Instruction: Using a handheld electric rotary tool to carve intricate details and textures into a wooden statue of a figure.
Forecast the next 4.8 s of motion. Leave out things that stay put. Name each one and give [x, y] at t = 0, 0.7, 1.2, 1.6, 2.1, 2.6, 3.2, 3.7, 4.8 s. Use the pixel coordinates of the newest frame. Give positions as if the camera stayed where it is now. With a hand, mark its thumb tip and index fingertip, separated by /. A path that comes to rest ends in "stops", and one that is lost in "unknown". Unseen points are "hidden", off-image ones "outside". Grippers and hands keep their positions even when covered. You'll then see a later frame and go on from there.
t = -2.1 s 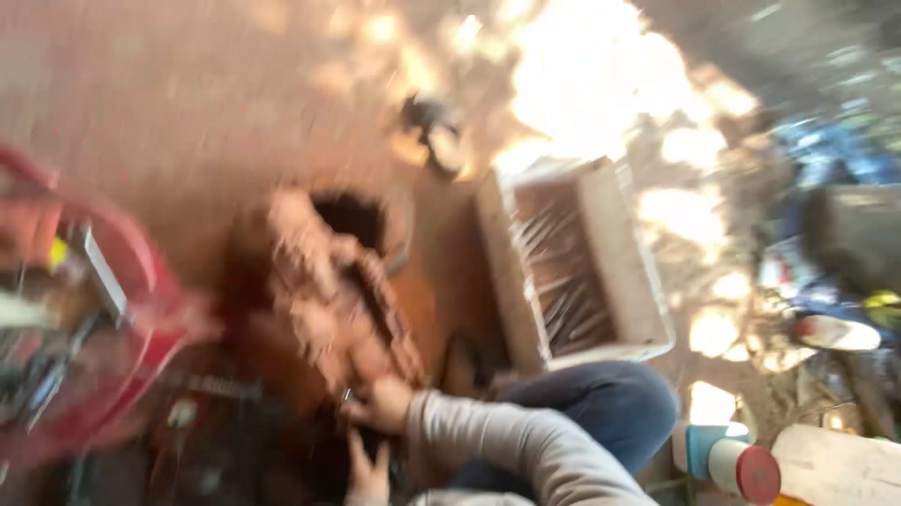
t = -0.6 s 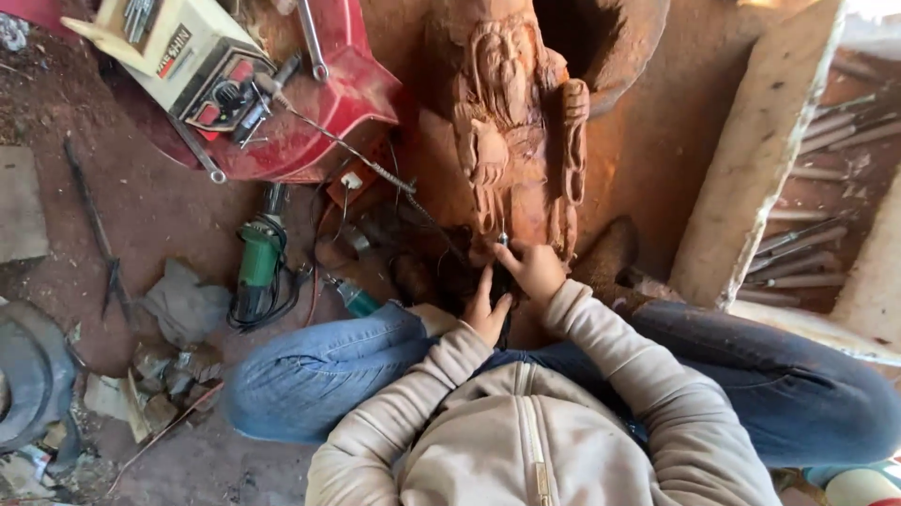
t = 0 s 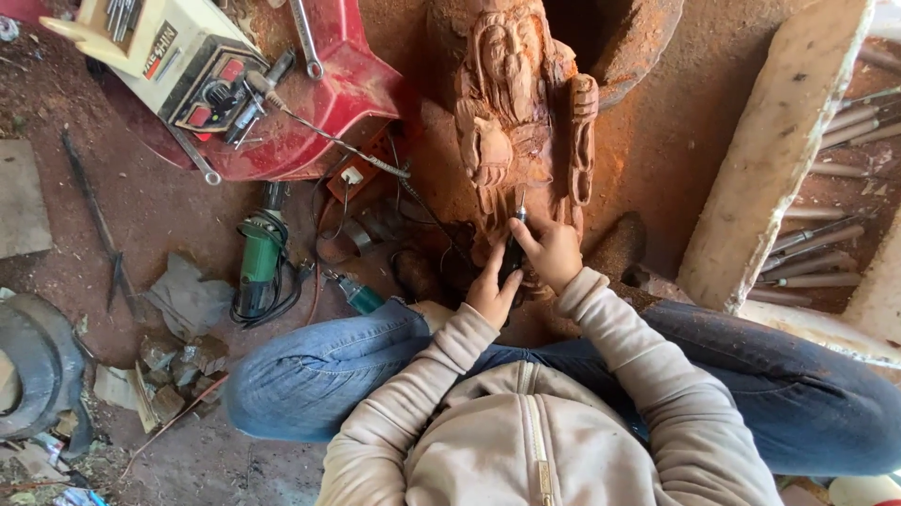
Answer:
black rotary carving handpiece: [514, 245] [515, 242] [513, 241] [500, 238] [467, 223] [478, 200] [488, 196] [487, 205] [508, 247]
left hand: [521, 275]/[501, 241] [526, 274]/[503, 239] [519, 274]/[499, 240] [508, 268]/[490, 233] [463, 244]/[464, 208] [475, 219]/[493, 184] [487, 214]/[506, 181] [484, 229]/[490, 191] [518, 272]/[497, 235]
right hand: [511, 221]/[523, 237] [512, 214]/[517, 228] [512, 215]/[516, 227] [500, 215]/[506, 216] [489, 196]/[480, 209] [505, 189]/[477, 192] [504, 186]/[476, 189] [500, 187]/[475, 196] [504, 222]/[511, 234]

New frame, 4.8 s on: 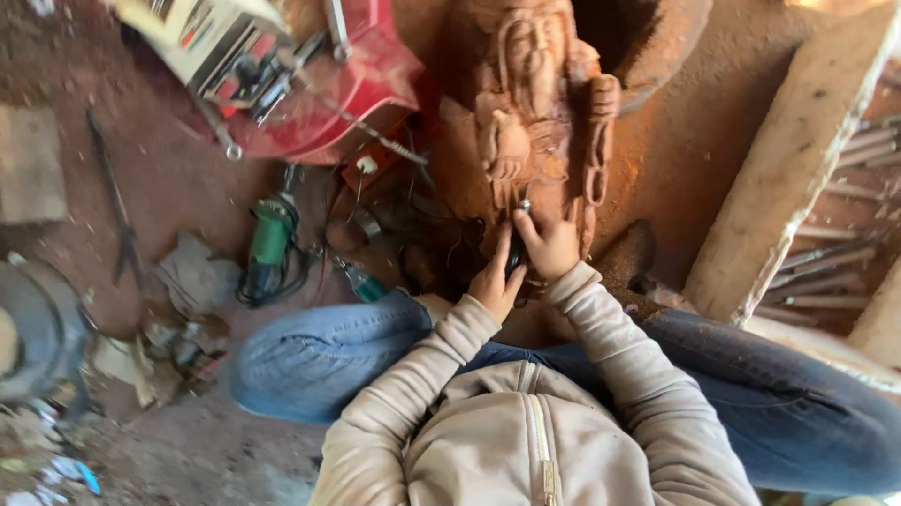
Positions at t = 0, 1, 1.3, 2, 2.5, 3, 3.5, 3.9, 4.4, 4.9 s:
black rotary carving handpiece: [517, 240] [515, 237] [520, 234] [517, 231] [520, 231] [521, 231] [521, 235] [524, 232] [556, 226] [550, 229]
left hand: [525, 267]/[506, 226] [526, 263]/[504, 225] [526, 262]/[509, 222] [523, 260]/[506, 222] [526, 255]/[508, 221] [531, 259]/[511, 221] [527, 260]/[505, 226] [533, 255]/[511, 219] [563, 255]/[546, 214] [559, 257]/[538, 216]
right hand: [514, 214]/[521, 227] [508, 209]/[524, 227] [517, 207]/[526, 226] [511, 204]/[528, 226] [513, 204]/[532, 226] [516, 201]/[531, 227] [512, 206]/[531, 226] [511, 193]/[537, 214] [558, 202]/[569, 213] [553, 201]/[572, 223]

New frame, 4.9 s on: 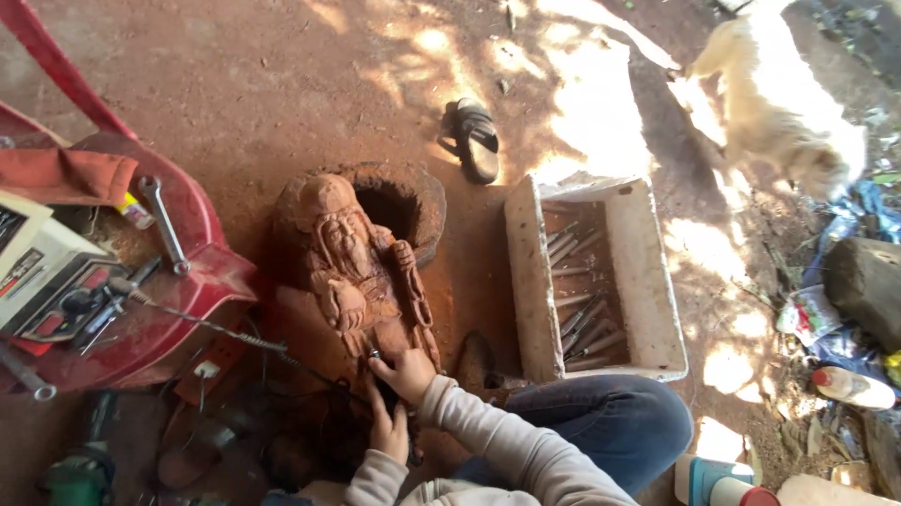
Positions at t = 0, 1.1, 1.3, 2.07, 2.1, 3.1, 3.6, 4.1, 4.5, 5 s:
black rotary carving handpiece: [383, 387] [372, 417] [368, 433] [365, 424] [365, 424] [365, 419] [363, 417] [367, 423] stops
left hand: [401, 407]/[369, 381] [389, 442]/[360, 419] [384, 456]/[356, 428] [393, 433]/[349, 405] [393, 431]/[349, 403] [397, 436]/[350, 412] [394, 433]/[348, 411] [400, 434]/[353, 414] stops
right hand: [375, 362]/[398, 373] [353, 394]/[373, 403] [355, 415]/[366, 426] [347, 400]/[367, 411] [347, 399]/[367, 411] [346, 393]/[365, 407] [346, 389]/[364, 404] [347, 395]/[365, 408] [347, 398]/[368, 410] [347, 402]/[369, 414]

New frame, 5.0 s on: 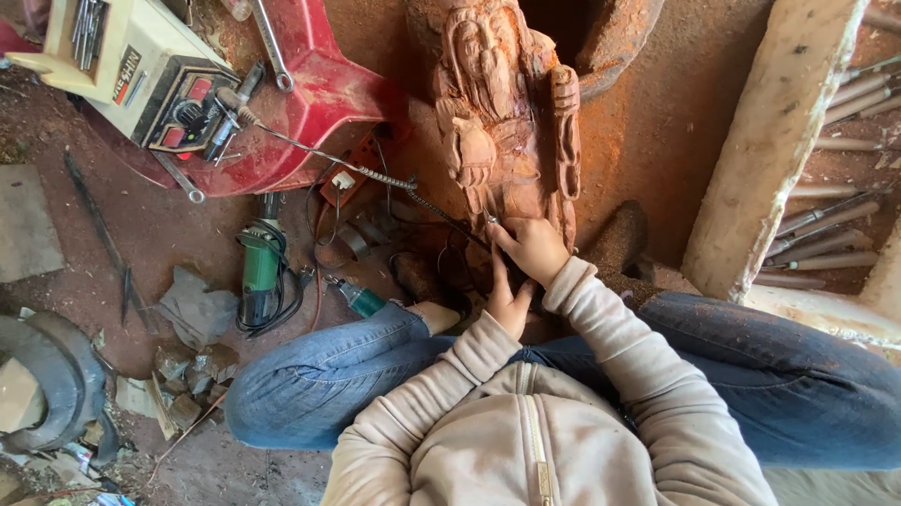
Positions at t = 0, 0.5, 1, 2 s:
black rotary carving handpiece: [505, 257] [527, 229] [560, 226] [514, 249]
left hand: [536, 277]/[496, 238] [549, 259]/[522, 221] [572, 246]/[548, 204] [522, 262]/[500, 232]
right hand: [490, 227]/[510, 243] [527, 204]/[530, 188] [558, 200]/[560, 209] [507, 225]/[509, 235]

